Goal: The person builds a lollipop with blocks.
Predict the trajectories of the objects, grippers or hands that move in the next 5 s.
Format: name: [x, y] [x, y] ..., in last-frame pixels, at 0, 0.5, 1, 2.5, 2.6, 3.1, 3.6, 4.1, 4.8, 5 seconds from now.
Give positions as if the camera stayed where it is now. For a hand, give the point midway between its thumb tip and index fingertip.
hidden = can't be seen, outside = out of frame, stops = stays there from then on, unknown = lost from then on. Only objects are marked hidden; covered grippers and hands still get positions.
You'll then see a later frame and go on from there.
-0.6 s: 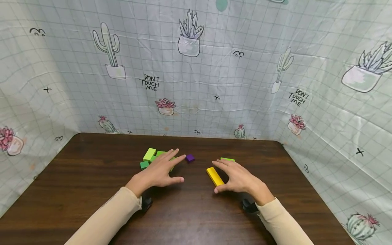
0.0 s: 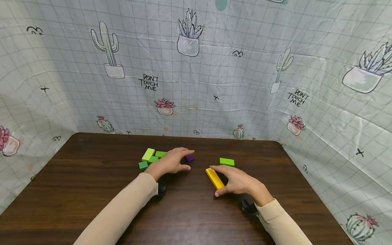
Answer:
long yellow block: [215, 179] [215, 178] [215, 178] [211, 179] [210, 179] [204, 183] [201, 183] [197, 186] [194, 189] [193, 190]
small purple block: [190, 158] [190, 158] [191, 159] [190, 159] [190, 160] [192, 163] [192, 163] [194, 167] [193, 172] [192, 173]
left hand: [194, 159] [196, 157] [195, 158] [193, 157] [194, 158] [195, 161] [195, 161] [196, 165] [195, 171] [195, 172]
right hand: [213, 179] [214, 180] [214, 180] [211, 180] [210, 180] [203, 184] [204, 185] [199, 187] [196, 190] [195, 190]

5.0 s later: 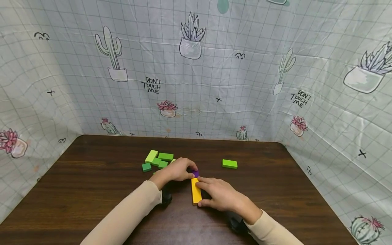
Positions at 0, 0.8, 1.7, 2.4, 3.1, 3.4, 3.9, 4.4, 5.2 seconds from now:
long yellow block: [197, 191] [193, 194] [190, 199] stops
small purple block: [195, 174] [192, 177] [190, 180] stops
pale green rectangular block: [173, 163] [173, 163] [173, 163] [173, 163] [173, 163] [173, 163] [173, 166] [178, 168] [188, 174]
left hand: [198, 173] [194, 177] [192, 180] [192, 182] [189, 176] [181, 169] [175, 167] [179, 168] [188, 173]
right hand: [198, 192] [195, 195] [192, 198] stops

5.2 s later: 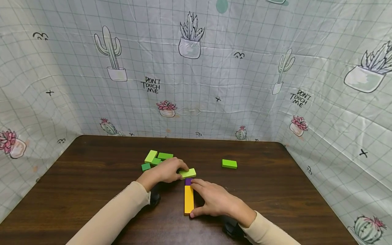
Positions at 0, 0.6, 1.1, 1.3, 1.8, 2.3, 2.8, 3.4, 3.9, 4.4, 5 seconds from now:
small green square block: hidden hidden hidden hidden hidden hidden [157, 176] [160, 176] [166, 174] [166, 175] [173, 170]
left hand: [187, 173] [188, 174] [188, 174] [188, 174] [188, 173] [180, 171] [165, 173] [164, 175] [170, 173] [169, 174] [175, 168]

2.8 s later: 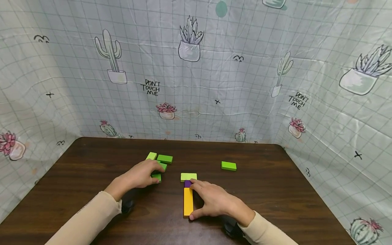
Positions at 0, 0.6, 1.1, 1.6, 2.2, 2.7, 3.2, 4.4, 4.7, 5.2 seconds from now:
small green square block: [157, 178] [159, 178] [165, 176] [166, 177] [173, 172] [178, 169] [184, 167] [193, 170] stops
left hand: [164, 175] [164, 177] [169, 175] [169, 176] [175, 170] [180, 168] [186, 166] [195, 169] stops

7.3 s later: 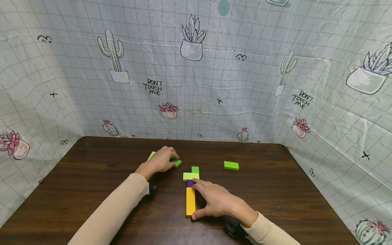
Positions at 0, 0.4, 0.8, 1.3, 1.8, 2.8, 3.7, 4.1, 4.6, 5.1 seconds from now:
small green square block: [177, 163] [178, 163] [181, 165] [185, 166] [187, 169] stops
green rectangular block: [167, 156] [167, 156] [167, 156] [167, 156] [167, 156] [167, 156] [167, 156] [168, 156] [171, 159] [172, 163]
left hand: [180, 161] [181, 162] [184, 164] [188, 165] [190, 168] [190, 168] [166, 159] [170, 159] [173, 163] [177, 162]

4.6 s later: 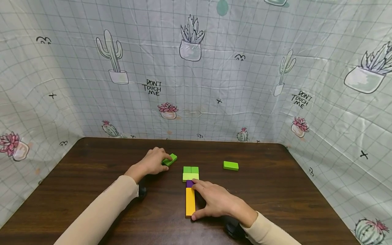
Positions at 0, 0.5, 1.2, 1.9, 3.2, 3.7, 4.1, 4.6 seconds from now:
green rectangular block: [170, 159] [172, 163] [177, 166] stops
left hand: [173, 163] [177, 162] [183, 167] stops

